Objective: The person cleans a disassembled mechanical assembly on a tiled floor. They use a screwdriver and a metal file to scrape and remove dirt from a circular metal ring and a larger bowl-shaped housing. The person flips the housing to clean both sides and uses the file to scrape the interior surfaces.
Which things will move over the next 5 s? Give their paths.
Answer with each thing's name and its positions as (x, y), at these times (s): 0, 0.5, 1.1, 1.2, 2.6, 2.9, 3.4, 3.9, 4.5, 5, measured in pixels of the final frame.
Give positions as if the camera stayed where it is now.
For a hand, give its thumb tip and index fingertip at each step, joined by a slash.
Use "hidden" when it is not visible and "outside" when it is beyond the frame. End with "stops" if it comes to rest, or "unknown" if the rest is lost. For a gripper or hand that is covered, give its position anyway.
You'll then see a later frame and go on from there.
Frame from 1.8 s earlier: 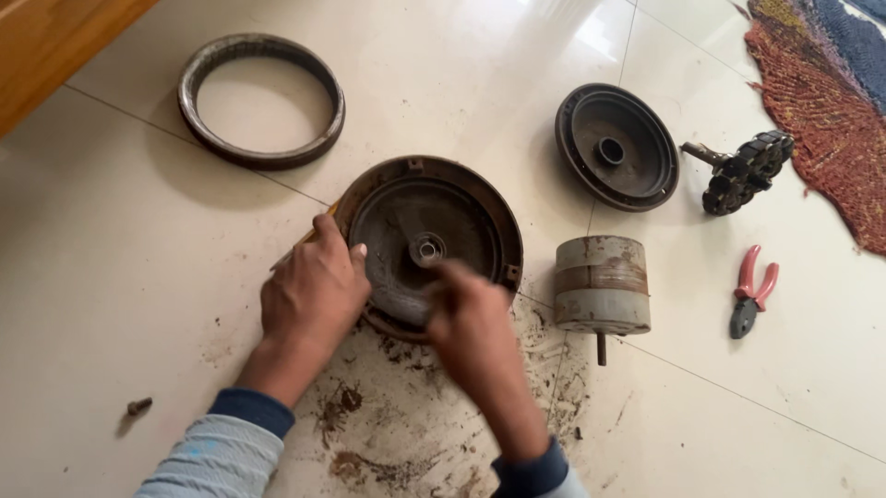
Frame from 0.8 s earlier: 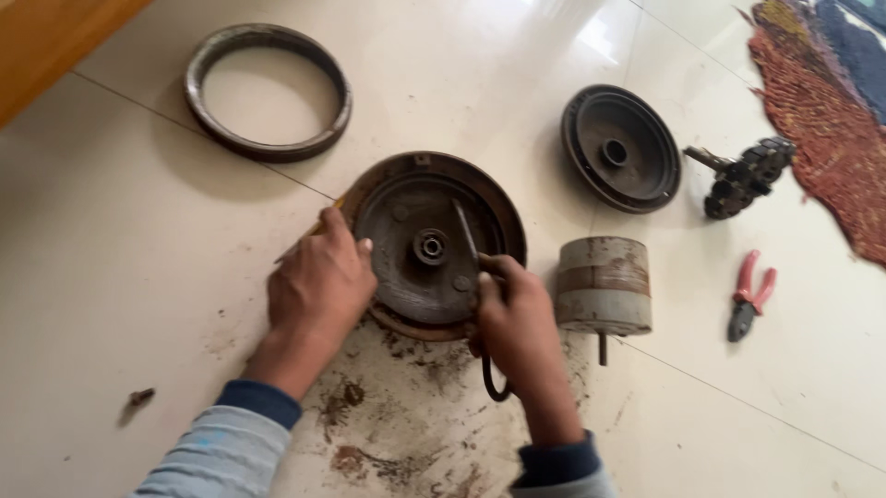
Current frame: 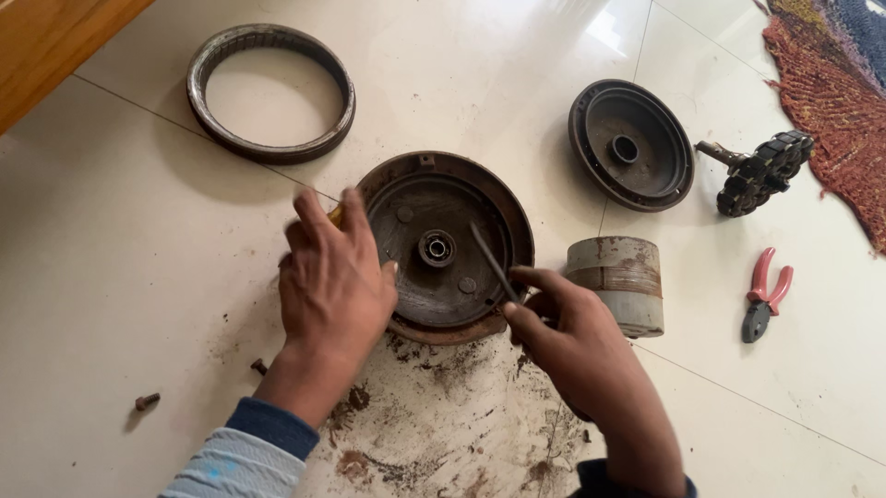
large rusty bowl-shaped housing: (438, 248) (436, 250) (434, 248) (434, 247) (434, 242) (429, 230) (437, 233) (438, 239) stops
dark metal file with loop handle: (515, 300) (506, 308) (501, 325) (510, 334) (484, 344) (484, 306) (491, 303) (486, 303) (492, 289) (521, 304)
left hand: (385, 267)/(340, 182) (431, 273)/(424, 229) (392, 267)/(342, 200) (385, 278)/(327, 214) (373, 250)/(333, 215) (377, 227)/(326, 189) (381, 239)/(338, 209) (381, 240)/(347, 218) (384, 239)/(344, 205) (378, 219)/(347, 185)
right hand: (506, 309)/(508, 273) (491, 310)/(497, 296) (491, 343)/(490, 318) (499, 343)/(496, 328) (492, 352)/(482, 340) (483, 319)/(481, 308) (486, 320)/(482, 313) (483, 319)/(476, 321) (489, 311)/(489, 295) (525, 322)/(518, 311)

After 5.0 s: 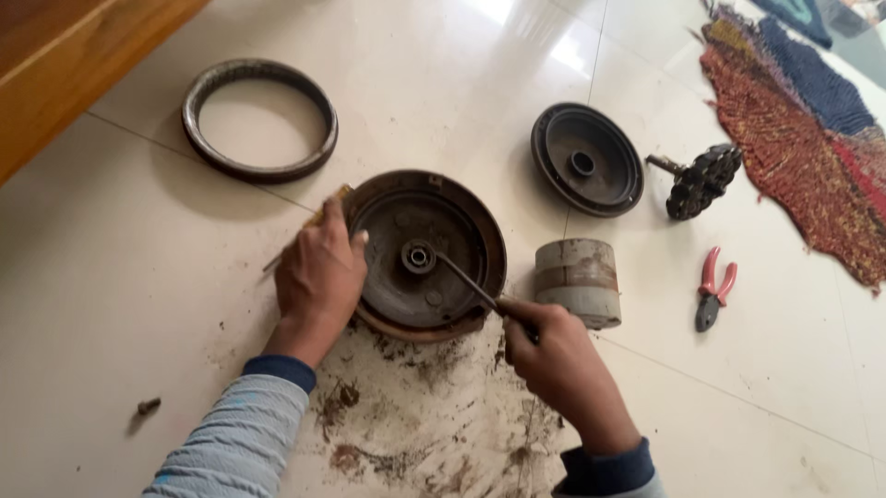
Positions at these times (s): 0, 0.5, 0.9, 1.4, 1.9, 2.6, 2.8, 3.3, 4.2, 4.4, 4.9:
large rusty bowl-shaped housing: (419, 256) (408, 254) (404, 248) (401, 248) (407, 248) (410, 249) (412, 249) (409, 246) (403, 230) stops
dark metal file with loop handle: (498, 307) (499, 327) (511, 307) (461, 302) (477, 304) (517, 323) (515, 288) (526, 281) (472, 294) (476, 309) (475, 312)
left hand: (360, 234)/(330, 203) (341, 254)/(313, 227) (345, 237)/(305, 215) (342, 244)/(305, 207) (343, 240)/(301, 197) (350, 241)/(314, 210) (350, 239)/(316, 210) (346, 235)/(313, 207) (422, 316)/(387, 266) (388, 328)/(378, 279) (380, 291)/(403, 262)
right hand: (503, 323)/(496, 314) (492, 341)/(490, 303) (519, 323)/(526, 300) (464, 333)/(460, 319) (486, 333)/(478, 286) (518, 347)/(523, 318) (517, 299)/(526, 293) (550, 302)/(531, 281) (494, 320)/(463, 296) (483, 317)/(479, 295) (474, 314)/(466, 286)

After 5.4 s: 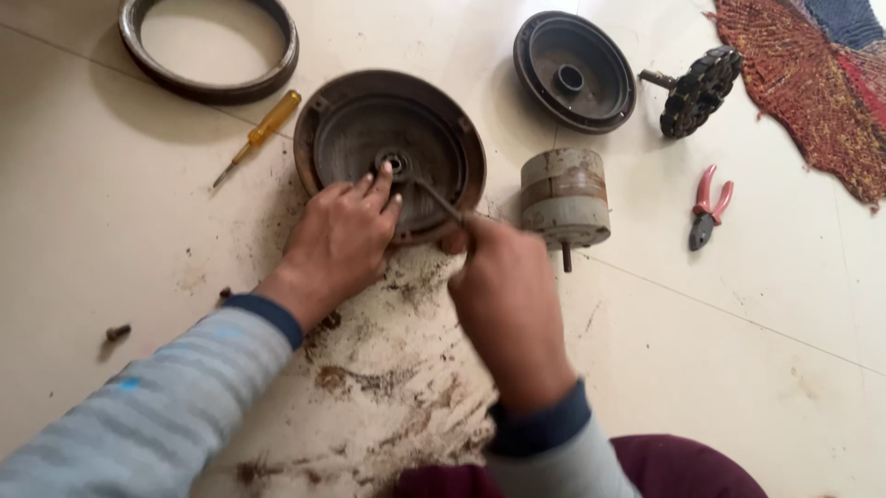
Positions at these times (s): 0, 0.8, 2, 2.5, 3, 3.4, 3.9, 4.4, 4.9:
dark metal file with loop handle: (461, 221) (453, 200) (490, 206) (472, 192) (476, 232) (488, 230) (485, 233) (476, 233) (486, 235)
left hand: (376, 223)/(389, 194) (378, 223)/(395, 201) (358, 224)/(387, 197) (363, 225)/(388, 197) (372, 238)/(385, 199) (417, 240)/(385, 201) (370, 219)/(387, 174) (380, 217)/(387, 193) (372, 212)/(387, 199)
right hand: (478, 269)/(456, 243) (460, 220)/(450, 193) (507, 231)/(495, 208) (498, 230)/(481, 205) (501, 245)/(483, 231) (499, 245)/(497, 225) (494, 256)/(490, 245) (477, 238)/(470, 228) (489, 251)/(485, 233)

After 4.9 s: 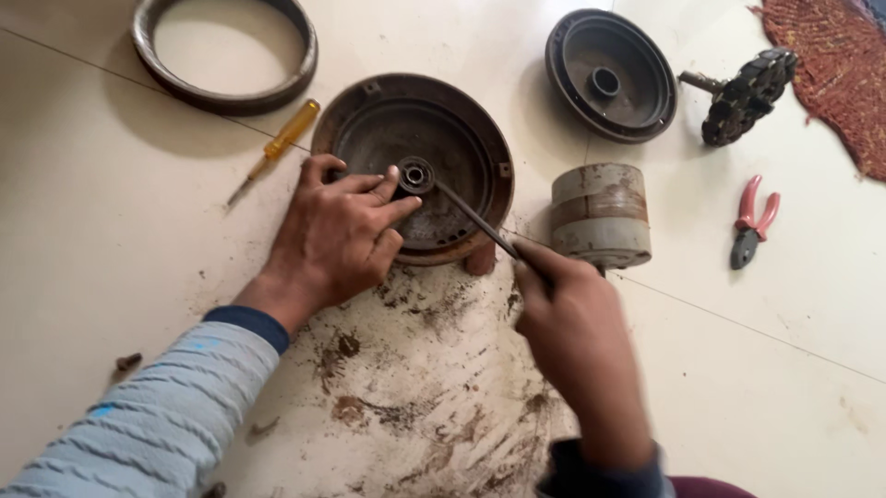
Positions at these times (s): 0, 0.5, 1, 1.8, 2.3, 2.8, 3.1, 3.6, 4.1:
dark metal file with loop handle: (511, 250) (491, 230) (546, 218) (544, 228) (516, 216) (517, 228) (507, 222) (516, 232) (490, 217)
right hand: (514, 269)/(510, 247) (503, 248)/(502, 235) (568, 225)/(563, 215) (557, 241)/(555, 223) (527, 225)/(524, 202) (528, 249)/(523, 225) (522, 249)/(519, 218) (517, 259)/(518, 226) (500, 233)/(499, 193)

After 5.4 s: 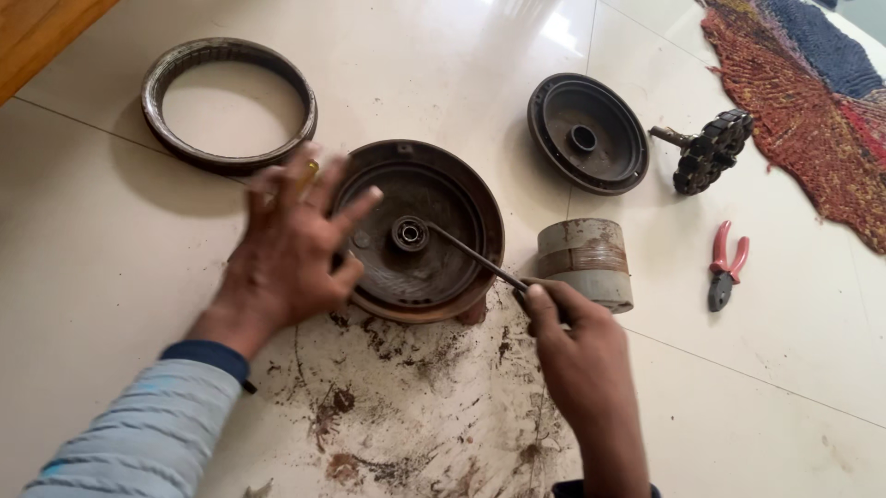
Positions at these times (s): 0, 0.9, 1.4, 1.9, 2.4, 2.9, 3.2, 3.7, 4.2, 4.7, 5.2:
large rusty bowl-shaped housing: (411, 231) (391, 249) (385, 239) (388, 236) (383, 224) (387, 238) (386, 248) (394, 252) (393, 250) (396, 255) (390, 257)
dark metal file with loop handle: (512, 282) (486, 313) (511, 321) (483, 317) (460, 313) (470, 336) (445, 339) (458, 334) (460, 314) (490, 312) (514, 249)
left hand: (343, 263)/(364, 199) (318, 217)/(293, 182) (326, 189)/(305, 174) (331, 218)/(274, 172) (316, 219)/(281, 167) (324, 220)/(298, 165) (321, 234)/(295, 183) (333, 225)/(310, 170) (332, 236)/(307, 187) (342, 217)/(310, 170) (336, 226)/(295, 206)
right hand: (538, 293)/(528, 296) (495, 333)/(510, 292) (524, 337)/(530, 292) (491, 335)/(488, 318) (471, 320)/(458, 312) (469, 339)/(466, 330) (462, 370)/(460, 364) (463, 352)/(456, 314) (483, 335)/(477, 323) (504, 324)/(509, 317) (606, 223)/(583, 235)

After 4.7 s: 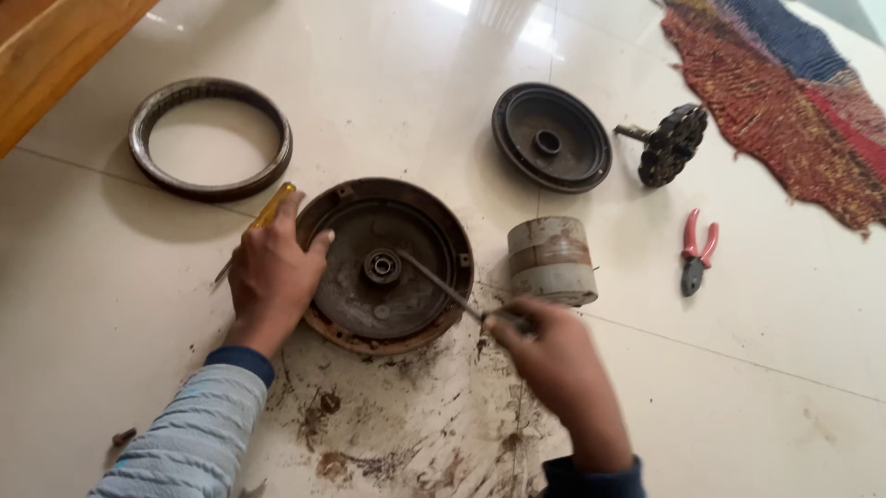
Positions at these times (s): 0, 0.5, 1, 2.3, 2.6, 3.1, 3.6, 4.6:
large rusty bowl-shaped housing: (383, 266) (378, 268) (377, 273) (380, 273) (379, 273) (364, 269) (369, 272) (380, 272)
dark metal file with loop handle: (475, 313) (490, 250) (508, 245) (499, 246) (497, 248) (492, 251) (441, 247) (463, 246)
left hand: (328, 233)/(296, 191) (323, 242)/(283, 227) (302, 245)/(283, 238) (308, 240)/(290, 238) (307, 244)/(292, 245) (295, 237)/(272, 229) (297, 243)/(273, 234) (295, 233)/(294, 233)
right hand: (488, 323)/(494, 317) (574, 219)/(554, 232) (590, 186)/(558, 226) (556, 180)/(527, 231) (566, 190)/(537, 235) (570, 193)/(541, 244) (546, 178)/(508, 227) (543, 181)/(511, 230)

